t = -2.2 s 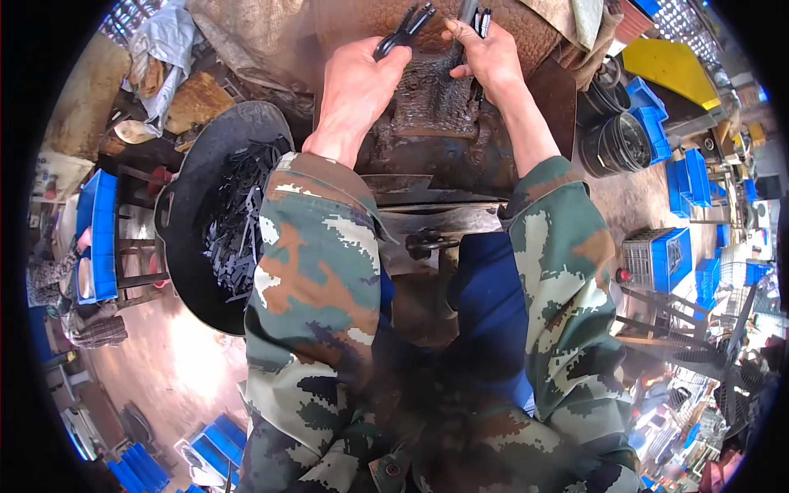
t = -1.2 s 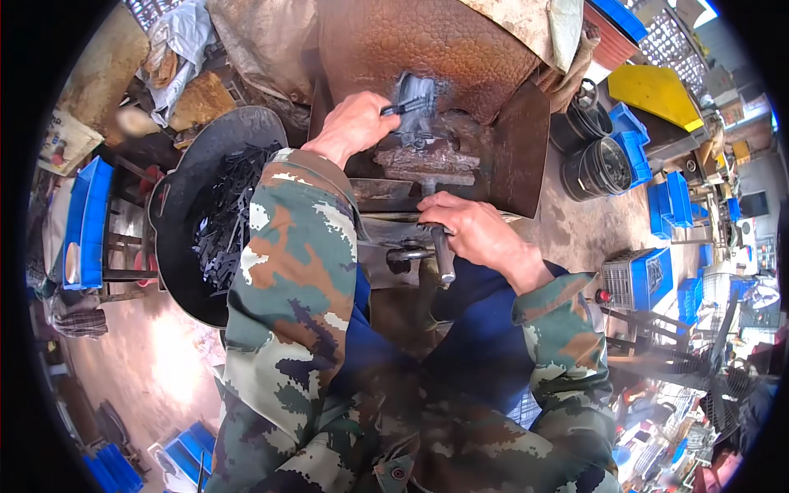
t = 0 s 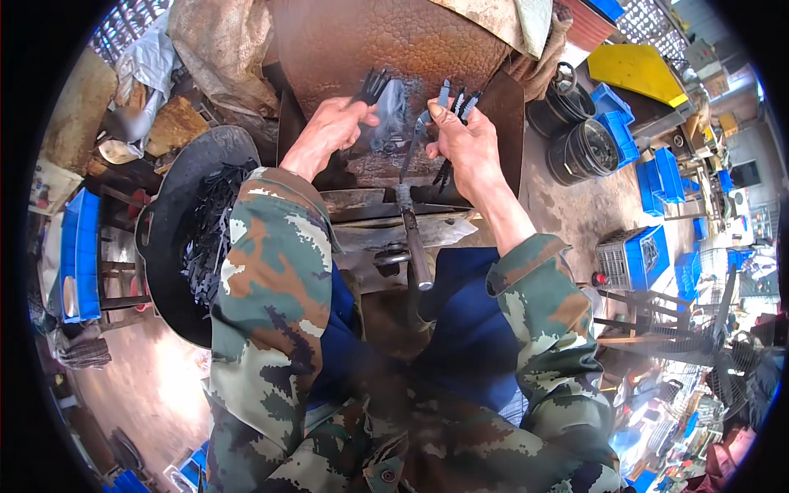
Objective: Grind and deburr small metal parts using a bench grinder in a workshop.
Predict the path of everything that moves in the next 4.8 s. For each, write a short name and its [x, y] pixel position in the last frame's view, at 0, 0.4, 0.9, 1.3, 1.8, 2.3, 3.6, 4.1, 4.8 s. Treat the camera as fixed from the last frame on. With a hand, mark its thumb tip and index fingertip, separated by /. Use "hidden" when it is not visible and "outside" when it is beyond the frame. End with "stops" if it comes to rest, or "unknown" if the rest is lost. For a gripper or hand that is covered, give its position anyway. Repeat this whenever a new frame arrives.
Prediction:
rusty hinged grinding jig with lever handle: [402, 187] [402, 187] [402, 187] [402, 187] [400, 183] [407, 153] [406, 102] stops
bunch of dark unground metal blanks: [371, 90] [381, 127] [371, 127] [351, 105] [346, 102] [329, 72] [350, 68] stops
bunch of dark metal parts with shiny ground tips: [459, 121] [464, 122] [475, 134] [477, 139] [460, 143] [442, 148] [443, 44] stops
slim curved metal blank: [423, 122] [428, 126] [446, 125] hidden hidden hidden hidden hidden hidden
left hand: [369, 110]/[377, 113] [366, 139]/[367, 141] [365, 136]/[363, 133] [346, 117]/[342, 115] [338, 119]/[335, 118] [332, 85]/[328, 86] [351, 79]/[351, 85] stops
right hand: [434, 104]/[433, 105] [441, 103]/[434, 109] [479, 98]/[460, 101] [451, 128]/[445, 135] [430, 244]/[405, 221] [406, 173]/[407, 153] [410, 45]/[414, 48] stops

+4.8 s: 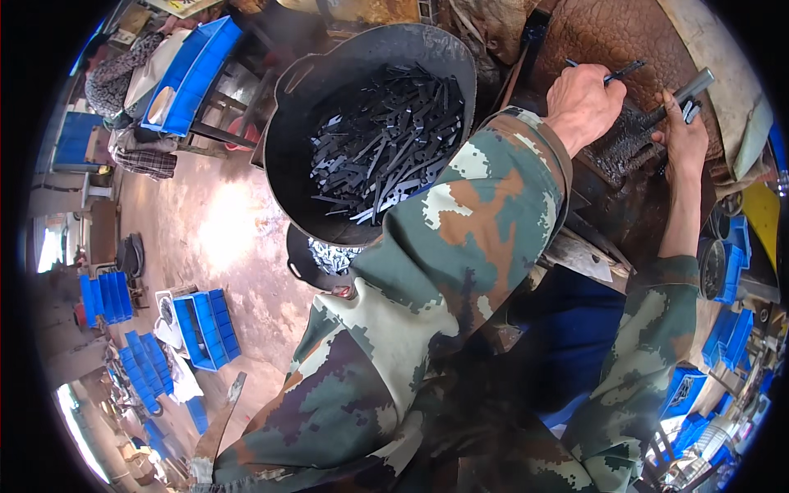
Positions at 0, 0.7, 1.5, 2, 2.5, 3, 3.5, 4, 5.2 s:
bunch of dark unground metal blanks: [619, 73] [600, 69] [594, 69] [591, 67] [592, 69] [592, 68] [599, 70] [600, 71] [620, 75]

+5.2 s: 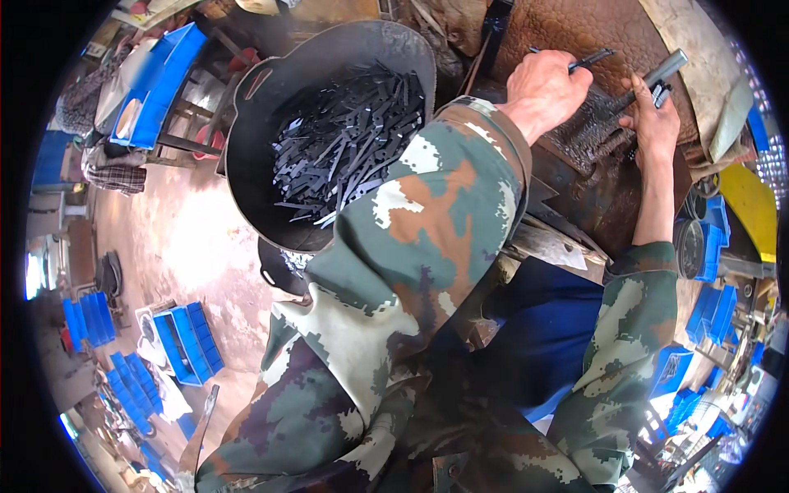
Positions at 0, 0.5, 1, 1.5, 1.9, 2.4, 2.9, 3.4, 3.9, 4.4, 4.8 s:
rusty hinged grinding jig with lever handle: [600, 123] [598, 125] [593, 119] [586, 170] [574, 199] [574, 199] [605, 159] [594, 118] [591, 116] [602, 131] [602, 127]
bunch of dark unground metal blanks: [586, 60] [595, 61] [585, 47] [589, 66] [581, 93] [570, 97] [590, 54] [572, 49] [571, 50] [586, 72] [589, 76]
bunch of dark metal parts with shiny ground tips: [658, 96] [660, 98] [651, 93] [627, 189] [636, 181] [646, 170] [656, 160] [649, 99] stops
left hand: [584, 75]/[571, 73] [590, 75]/[578, 79] [586, 63]/[574, 62] [588, 81]/[573, 86] [575, 102]/[563, 101] [565, 109]/[548, 100] [585, 68]/[578, 69] [574, 63]/[565, 69] [575, 66]/[564, 76] [584, 85]/[576, 86] [587, 85]/[579, 81]
right hand: [634, 75]/[631, 78] [638, 73]/[633, 76] [628, 74]/[627, 80] [589, 196]/[597, 179] [566, 256]/[556, 233] [567, 263]/[552, 238] [622, 133]/[625, 128] [626, 78]/[627, 83] [623, 75]/[626, 80] [628, 81]/[629, 90] [627, 79]/[627, 89]

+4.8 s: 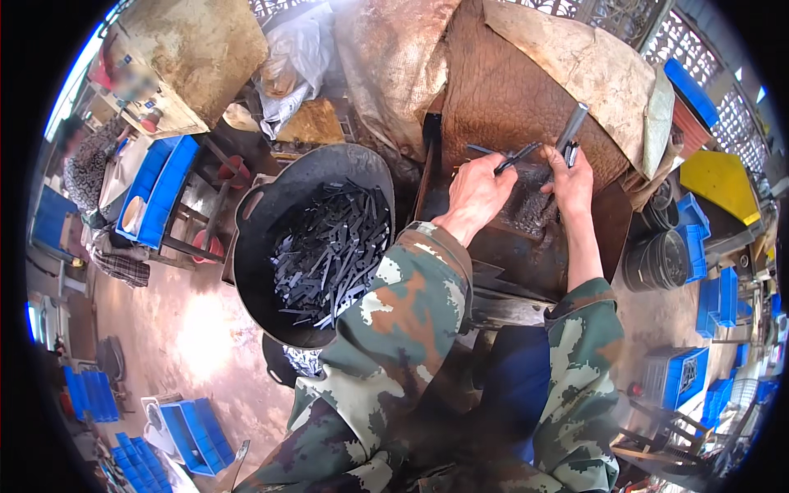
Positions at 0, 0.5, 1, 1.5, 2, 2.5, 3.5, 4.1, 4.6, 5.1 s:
rusty hinged grinding jig with lever handle: [535, 197] [533, 199] [527, 230] [519, 267] [518, 272] [518, 272] [518, 272] [518, 272] [522, 257] [545, 203]
bunch of dark unground metal blanks: [513, 159] [516, 156] [512, 163] [500, 206] [531, 190] [508, 178] [495, 208] [495, 185] [496, 155] [515, 157]
bunch of dark metal parts with shiny ground tips: [571, 157] [570, 157] [559, 223] [570, 228] [580, 231] [580, 233] [587, 268] [560, 290] [583, 217] [595, 148]
slim curved metal blank: [510, 223] [510, 223] [510, 223] [510, 223] [548, 207] [551, 226] [576, 247] hidden hidden hidden
left hand: [512, 169]/[506, 166] [515, 171]/[510, 170] [510, 174]/[504, 176] [489, 216]/[484, 210] [532, 209]/[531, 217] [498, 189]/[499, 195] [482, 213]/[488, 210] [484, 194]/[481, 183] [494, 168]/[486, 163] [521, 158]/[516, 164]
right hand: [547, 146]/[552, 153] [548, 147]/[551, 151] [532, 248]/[535, 231] [521, 309]/[510, 289] [567, 213]/[562, 209] [563, 216]/[561, 212] [594, 236]/[584, 236] [541, 288]/[540, 280] [529, 291]/[531, 272] [563, 140]/[566, 140]

